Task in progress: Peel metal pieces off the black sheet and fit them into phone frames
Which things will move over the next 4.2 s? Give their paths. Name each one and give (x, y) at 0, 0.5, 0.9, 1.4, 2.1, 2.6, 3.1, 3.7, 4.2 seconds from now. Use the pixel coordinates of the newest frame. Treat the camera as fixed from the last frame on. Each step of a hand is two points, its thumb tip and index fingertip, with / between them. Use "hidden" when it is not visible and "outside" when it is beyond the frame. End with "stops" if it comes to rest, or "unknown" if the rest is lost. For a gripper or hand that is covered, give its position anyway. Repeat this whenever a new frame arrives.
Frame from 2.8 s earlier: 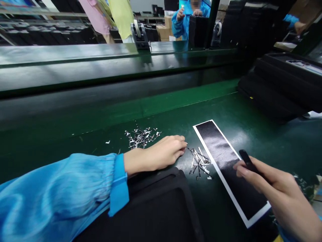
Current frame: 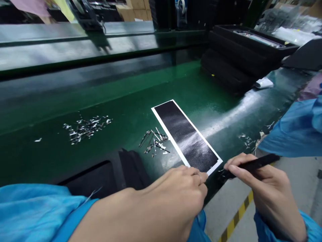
black tweezers: (252, 165) (253, 158) (250, 157) (250, 155) (249, 157) (251, 156) (264, 164) (256, 160) (256, 159)
left hand: (188, 202)/(203, 195) (197, 214)/(197, 198) (201, 205)/(199, 193) (199, 208)/(198, 195) (206, 191)/(208, 180) (203, 191)/(210, 182) (201, 170)/(212, 168) (201, 175)/(211, 173) (200, 175)/(210, 173)
right hand: (230, 168)/(229, 170) (232, 159)/(234, 158) (229, 158)/(231, 157) (234, 154)/(234, 155) (229, 157)/(230, 158) (233, 155)/(233, 156) (236, 159)/(238, 159) (232, 160)/(235, 158) (233, 157)/(234, 160)

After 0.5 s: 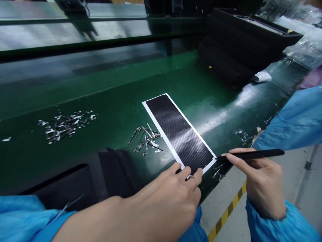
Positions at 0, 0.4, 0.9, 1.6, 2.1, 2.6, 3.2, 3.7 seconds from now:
black tweezers: (250, 155) (247, 154) (247, 153) (247, 154) (248, 154) (264, 164) (255, 160) (256, 159)
left hand: (191, 213)/(192, 196) (195, 205)/(194, 192) (194, 207)/(192, 193) (201, 191)/(203, 179) (197, 191)/(205, 181) (195, 170)/(207, 167) (195, 175)/(206, 172) (194, 175)/(205, 173)

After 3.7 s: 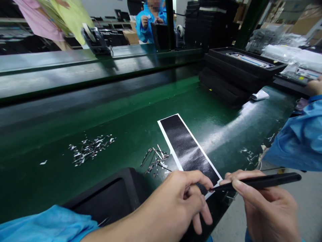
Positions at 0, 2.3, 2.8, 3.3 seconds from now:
black tweezers: (258, 182) (200, 214) outside hidden
right hand: (235, 179)/(236, 182) (184, 214)/(176, 184) unknown

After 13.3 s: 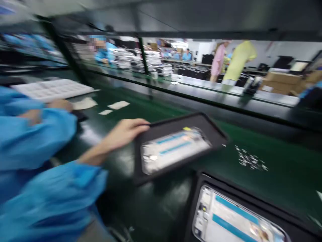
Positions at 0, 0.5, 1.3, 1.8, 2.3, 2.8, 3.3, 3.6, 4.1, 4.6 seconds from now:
black tray with phone frame: (177, 147) (198, 166) (255, 218) stops

